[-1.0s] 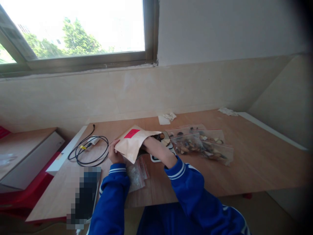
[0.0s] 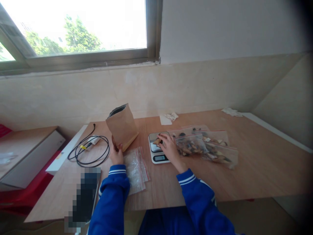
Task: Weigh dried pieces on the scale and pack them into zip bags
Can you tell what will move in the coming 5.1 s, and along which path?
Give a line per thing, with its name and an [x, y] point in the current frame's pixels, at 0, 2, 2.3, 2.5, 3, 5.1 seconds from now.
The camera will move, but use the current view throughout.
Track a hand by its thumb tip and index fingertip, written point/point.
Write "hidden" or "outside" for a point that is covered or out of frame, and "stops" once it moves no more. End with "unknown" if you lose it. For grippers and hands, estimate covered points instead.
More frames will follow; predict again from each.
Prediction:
brown paper pouch with red label: [123, 128] [144, 150] [137, 142] [133, 134] [127, 130] hidden
pale dried pieces: [157, 141] hidden hidden [163, 144] stops
dark dried piece: hidden hidden hidden [154, 129] [153, 138] hidden

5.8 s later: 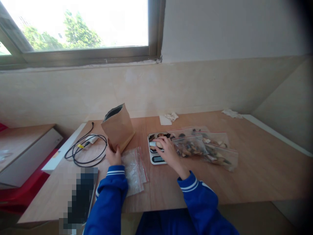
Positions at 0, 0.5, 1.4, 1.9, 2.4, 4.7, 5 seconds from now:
filled zip bag of dried pieces: [216, 156] [216, 156] [228, 153] stops
left hand: [118, 145]/[113, 143] [118, 146]/[107, 141] [120, 157]/[117, 153] [121, 144]/[116, 140] unknown
right hand: [156, 146]/[153, 142] [177, 170]/[170, 165] [195, 149]/[192, 140] [176, 145]/[170, 134] [156, 148]/[145, 146] [165, 151]/[163, 148] [154, 140]/[150, 137]

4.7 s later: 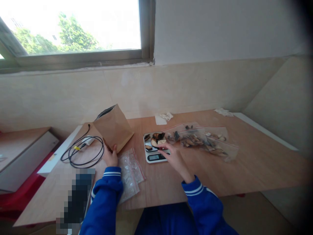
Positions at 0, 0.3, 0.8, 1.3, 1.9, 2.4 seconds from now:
clear zip bag: [127, 179] [127, 179] [127, 179] [125, 179] [122, 175] [137, 169]
left hand: [116, 146]/[110, 141] [116, 147]/[109, 142] [112, 145]/[112, 143] [128, 174]/[128, 169] [130, 170]/[129, 171] [128, 164]/[128, 160]
right hand: [159, 150]/[158, 147] [150, 140]/[146, 137] [170, 158]/[163, 158] [179, 170]/[172, 171] [160, 180]/[151, 181] [152, 159]/[155, 157]

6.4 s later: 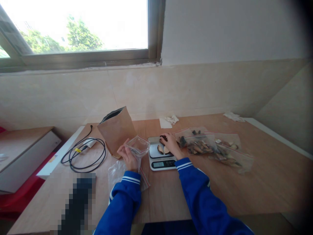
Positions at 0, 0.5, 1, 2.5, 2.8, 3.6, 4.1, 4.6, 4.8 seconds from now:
clear zip bag: [137, 150] [138, 151] [138, 152] hidden [139, 156] [138, 157] [141, 156] [155, 163] [159, 172]
pale dried pieces: [163, 149] hidden hidden [165, 145] [157, 143] [139, 151] [145, 159] [153, 167] [154, 172]
bunch of dark dried pieces: [163, 138] [146, 135] [145, 140] hidden [139, 152] [136, 155] [140, 155] [161, 167] [163, 175]
right hand: [162, 137]/[160, 136] [141, 134]/[139, 132] [140, 139]/[138, 135] [163, 148]/[162, 143] [154, 147]/[153, 140] [142, 147]/[143, 138] [143, 164]/[153, 148] [173, 159]/[164, 155] [176, 164]/[166, 160]

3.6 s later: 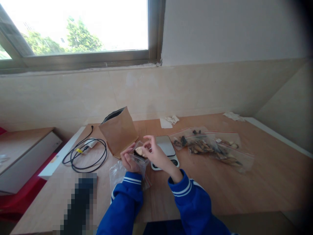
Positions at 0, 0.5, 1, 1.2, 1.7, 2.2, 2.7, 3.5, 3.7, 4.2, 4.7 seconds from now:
clear zip bag: [139, 157] [142, 155] [157, 162] [160, 171] [164, 169] [166, 174] stops
pale dried pieces: [140, 151] [147, 158] [154, 166] [155, 171] [161, 169] [164, 174] [166, 175] [168, 177] [167, 177] stops
bunch of dark dried pieces: [137, 155] [142, 154] [162, 166] [164, 174] [170, 170] [174, 174] [175, 175] [176, 176] [175, 175] [173, 175] [172, 176]
left hand: [126, 155]/[131, 151] [126, 156]/[132, 150] [142, 155]/[146, 152] [145, 159]/[147, 162] [149, 166]/[151, 165] [149, 166]/[152, 165] [151, 167]/[151, 166] [150, 169]/[151, 167] stops
right hand: [143, 147]/[144, 138] [144, 163]/[154, 147] [175, 159]/[166, 155] [177, 163]/[167, 159] [180, 164]/[176, 162] [187, 164]/[181, 162] [189, 165]/[182, 162] [189, 167]/[185, 166] [189, 167]/[183, 164] [184, 168]/[181, 164] [183, 168]/[182, 165]

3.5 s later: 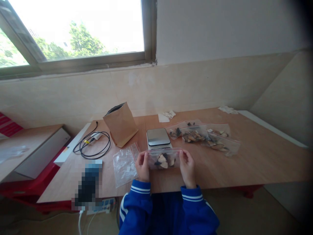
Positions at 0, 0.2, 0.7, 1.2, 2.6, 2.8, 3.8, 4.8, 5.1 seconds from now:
pale dried pieces: [163, 161] [162, 161] [160, 161] [160, 162] [162, 163] [162, 163] [161, 165] [161, 168] [161, 168]
left hand: [147, 154]/[148, 154] [147, 153]/[149, 153] [148, 154]/[147, 153] [148, 154]/[147, 154] [153, 155]/[152, 155] [153, 155]/[152, 155] [156, 157]/[156, 157] [160, 160]/[161, 158] [159, 160]/[160, 159]
right hand: [181, 152]/[178, 152] [181, 151]/[177, 151] [176, 153]/[175, 151] [176, 153]/[175, 152] [174, 153]/[173, 152] [174, 153]/[173, 152] [172, 155]/[171, 155] [167, 160]/[166, 157] [165, 161]/[164, 159]

